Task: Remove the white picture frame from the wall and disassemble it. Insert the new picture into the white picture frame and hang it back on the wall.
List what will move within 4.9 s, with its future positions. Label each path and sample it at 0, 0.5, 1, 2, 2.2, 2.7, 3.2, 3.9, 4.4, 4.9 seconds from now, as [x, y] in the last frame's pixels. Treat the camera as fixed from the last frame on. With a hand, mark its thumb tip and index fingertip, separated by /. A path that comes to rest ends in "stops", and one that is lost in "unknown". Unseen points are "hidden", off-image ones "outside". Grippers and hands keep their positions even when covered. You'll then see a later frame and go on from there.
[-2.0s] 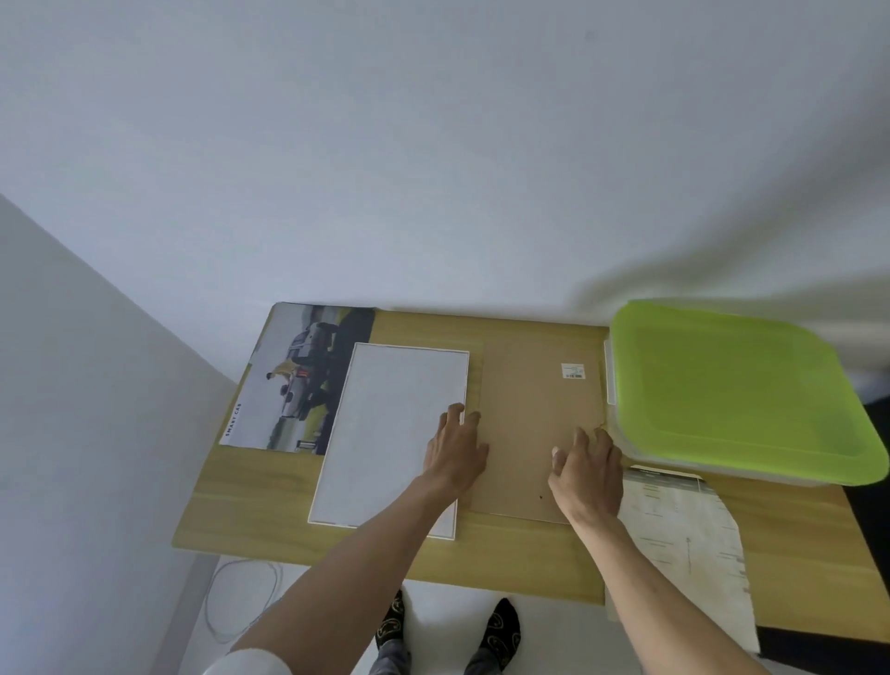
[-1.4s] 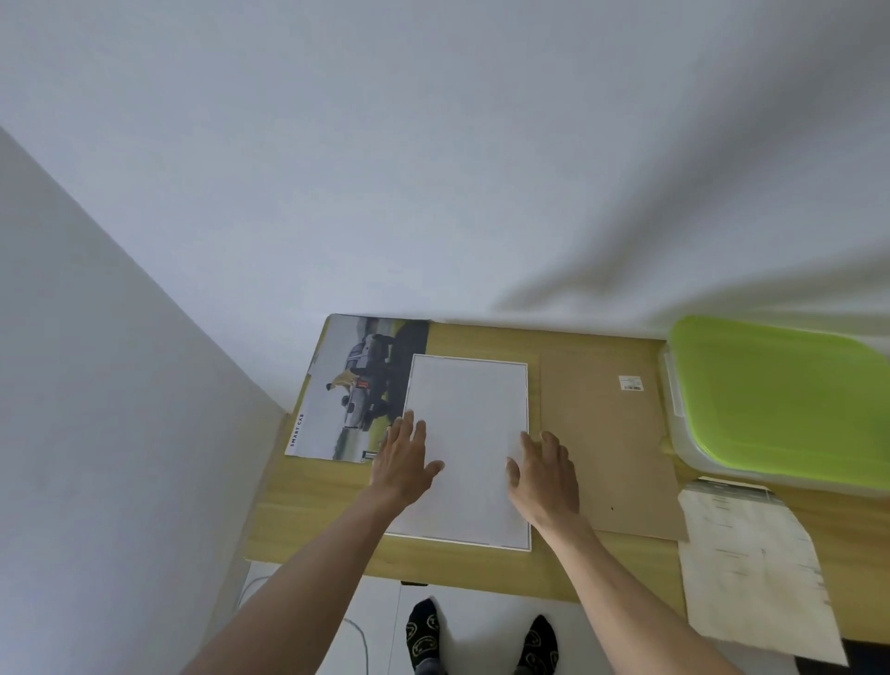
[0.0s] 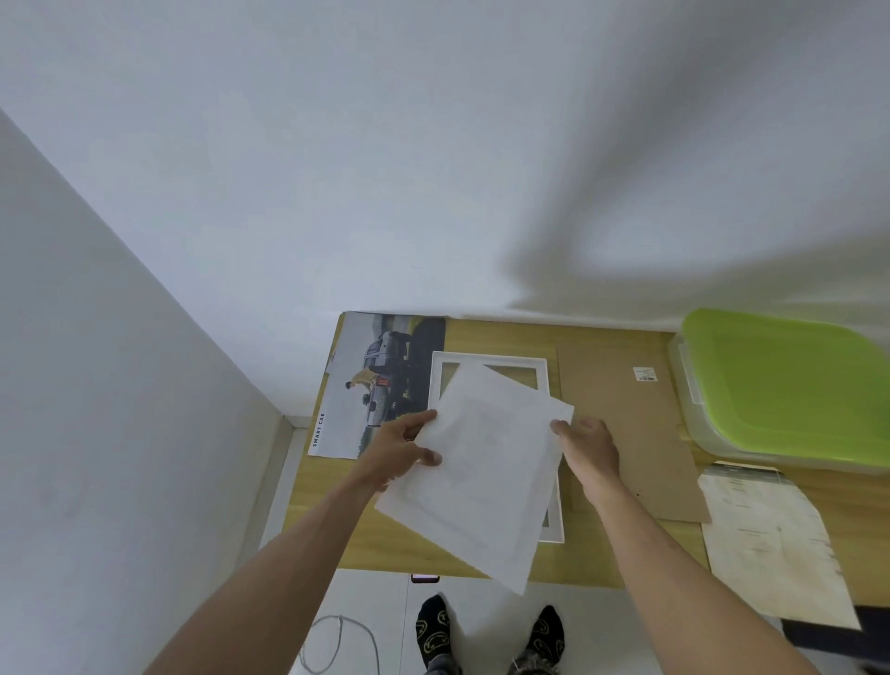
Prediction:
white paper sheet: [476, 470] [530, 480] [684, 537] [796, 542] [788, 538] [777, 509] stops
left hand: [439, 463]/[437, 416] [472, 472]/[485, 423] [609, 494]/[609, 488] [785, 562]/[761, 511] [784, 563]/[754, 516] [780, 556]/[755, 511] [701, 490]/[667, 452] [400, 423]/[378, 398] [345, 438]/[313, 411] [318, 430]/[310, 412]
right hand: [556, 422]/[578, 420] [606, 437]/[603, 437] [777, 530]/[768, 529] [856, 544]/[843, 509] [849, 537]/[835, 497] [845, 532]/[831, 493] [745, 489]/[731, 461] [460, 427]/[457, 397] [401, 456]/[394, 422] [394, 465]/[397, 421]

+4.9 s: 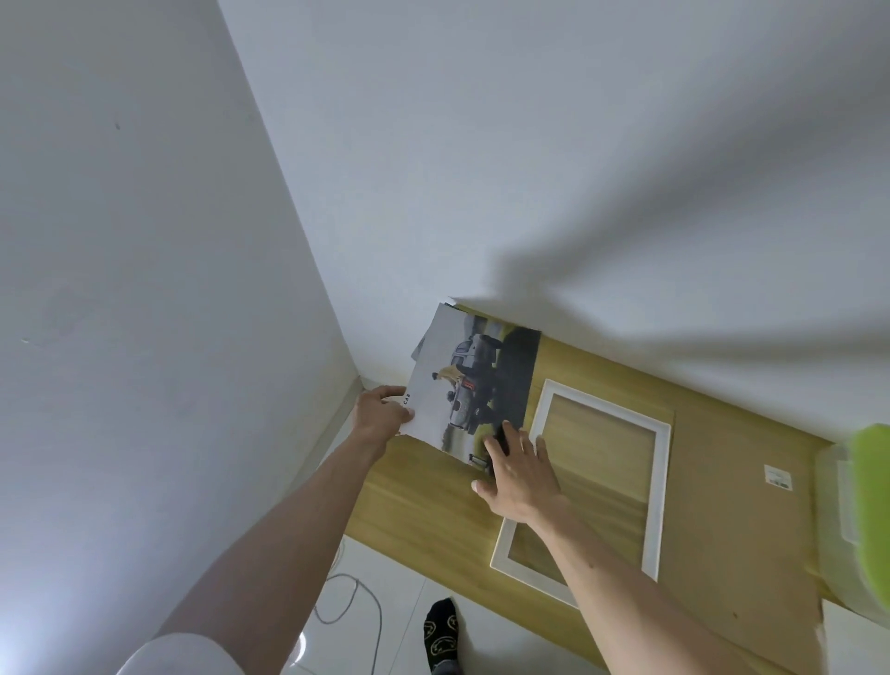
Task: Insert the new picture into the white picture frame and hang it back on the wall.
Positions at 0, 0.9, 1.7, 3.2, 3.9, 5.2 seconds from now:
print of man with silver truck: [470, 387] [530, 395] [707, 464] [606, 496] [610, 500] [696, 531]
left hand: [410, 417]/[406, 396] [474, 387]/[479, 360] [610, 422]/[616, 431] [539, 471]/[538, 447] [532, 465]/[534, 451] [732, 545]/[708, 504]
right hand: [474, 478]/[487, 433] [608, 418]/[588, 413] [765, 494]/[766, 473] [644, 517]/[663, 491] [639, 523]/[660, 492] [796, 592]/[814, 566]

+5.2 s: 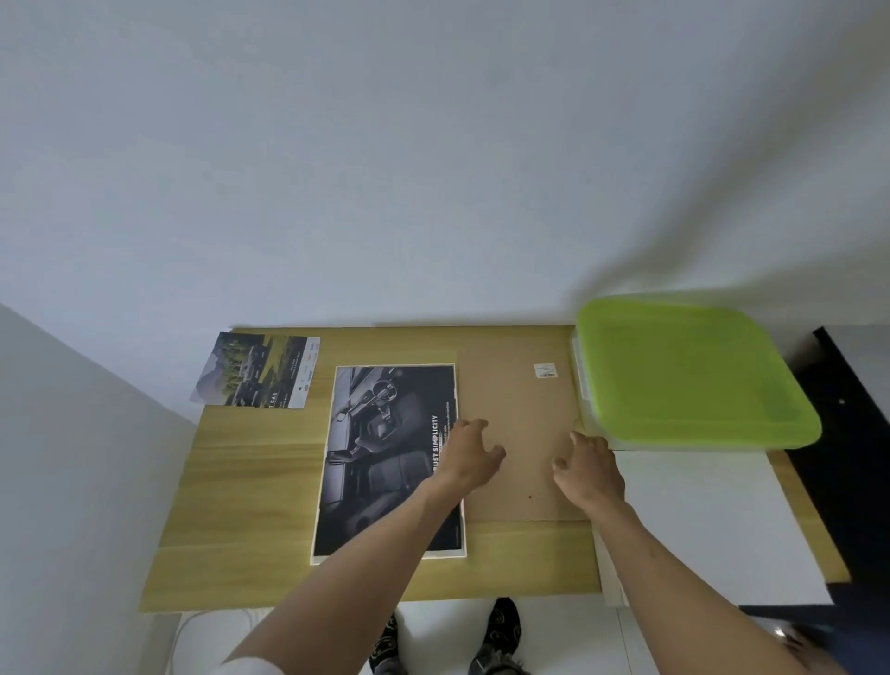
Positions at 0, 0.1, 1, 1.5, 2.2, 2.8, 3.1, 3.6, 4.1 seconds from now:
large brown backing board: [521, 429] [521, 429] [493, 425] [385, 433] [378, 460] stops
left hand: [498, 445]/[483, 419] [507, 449]/[485, 427] [440, 441]/[449, 415] [320, 479]/[314, 413] [299, 506]/[311, 459] [308, 513]/[306, 496] [314, 501]/[321, 461] [317, 504]/[337, 402] [328, 498]/[338, 398]
right hand: [561, 458]/[575, 431] [568, 460]/[581, 432] [532, 461]/[547, 439] [428, 480]/[444, 442] [427, 498]/[437, 466] [429, 500]/[435, 475] [428, 485]/[434, 439] [421, 487]/[419, 409] [419, 487]/[417, 399]

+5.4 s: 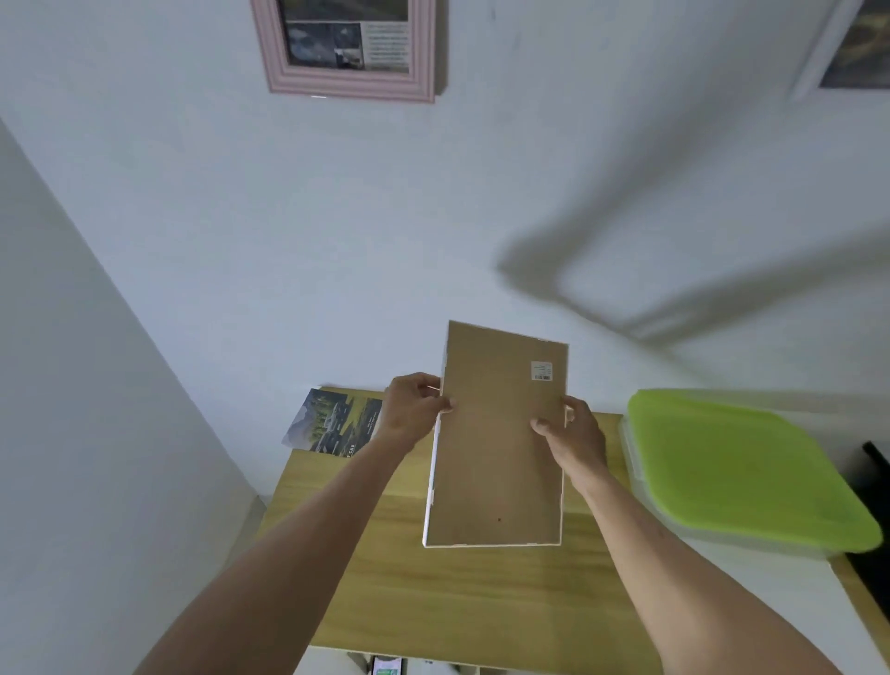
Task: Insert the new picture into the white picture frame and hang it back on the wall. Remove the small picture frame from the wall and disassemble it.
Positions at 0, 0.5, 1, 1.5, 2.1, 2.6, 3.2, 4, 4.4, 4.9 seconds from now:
large white picture frame: [499, 436] [578, 382] [648, 354] [634, 189] [605, 122] [601, 106] stops
print of man with silver truck: hidden hidden [669, 359] [646, 185] [610, 116] [605, 102] [611, 107] [607, 100] stops
small white picture frame: [848, 49] [848, 49] [848, 49] [848, 49] [848, 49] [848, 49] [848, 49] [848, 49] outside outside
yellow truck print with safety page on reverse: [859, 45] [859, 45] [859, 45] [859, 45] [859, 45] [859, 45] [859, 45] [859, 45] outside outside
left hand: [456, 407]/[449, 392] [582, 398]/[592, 394] [592, 302]/[542, 256] [554, 65]/[547, 4] [534, 15]/outside [523, 23]/[514, 3] [539, 13]/[513, 1] outside outside outside
right hand: [537, 419]/[558, 398] [598, 322]/[603, 328] [790, 238]/[763, 225] [816, 35]/[797, 17] outside outside [723, 18]/outside outside outside outside

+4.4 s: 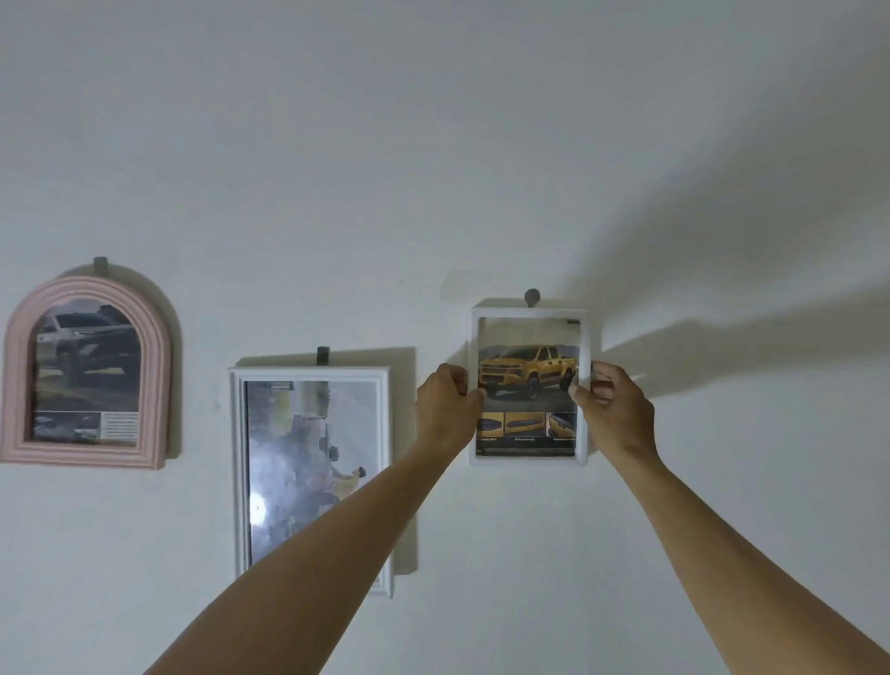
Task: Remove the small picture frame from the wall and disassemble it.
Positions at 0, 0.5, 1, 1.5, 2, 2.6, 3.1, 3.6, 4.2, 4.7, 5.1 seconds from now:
small white picture frame: [528, 385] [514, 391] [367, 525] outside outside outside outside outside outside outside outside
yellow truck print with safety page on reverse: [528, 387] [514, 393] [371, 525] outside outside hidden hidden hidden hidden hidden outside
left hand: [479, 387]/[469, 378] [453, 387]/[448, 376] [302, 532]/[302, 513] outside outside outside outside outside outside outside outside
right hand: [574, 387]/[586, 370] [569, 393]/[578, 377] [431, 519]/[449, 487] outside outside outside outside outside outside outside outside

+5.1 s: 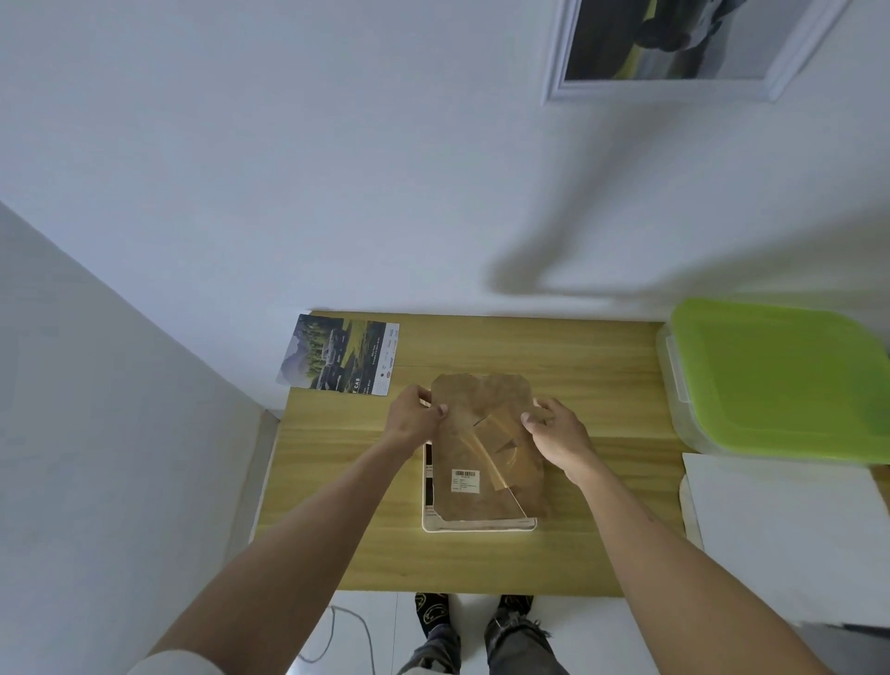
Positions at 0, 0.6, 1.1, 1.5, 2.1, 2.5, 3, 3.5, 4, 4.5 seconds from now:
small brown backing with stand: [485, 445] [589, 422] [599, 411] stops
yellow truck print with safety page on reverse: [431, 480] [431, 480] [431, 480] [431, 480] [431, 480] [480, 458] [485, 457] [529, 454] [681, 524] [735, 530]
left hand: [444, 407]/[435, 404] [556, 429]/[551, 382] [597, 450]/[570, 413] [583, 437]/[564, 398] [455, 465]/[432, 428] [453, 475]/[430, 431] [455, 457]/[433, 434] [494, 443]/[483, 429] [647, 515]/[651, 512] [723, 537]/[707, 509]
right hand: [525, 412]/[534, 402] [632, 421]/[636, 397] [622, 431]/[630, 408] [618, 427]/[626, 407] [510, 450]/[523, 441] [503, 453]/[524, 437] [527, 452]/[534, 431] [576, 459]/[581, 439] [743, 529]/[742, 509] [800, 542]/[800, 520]

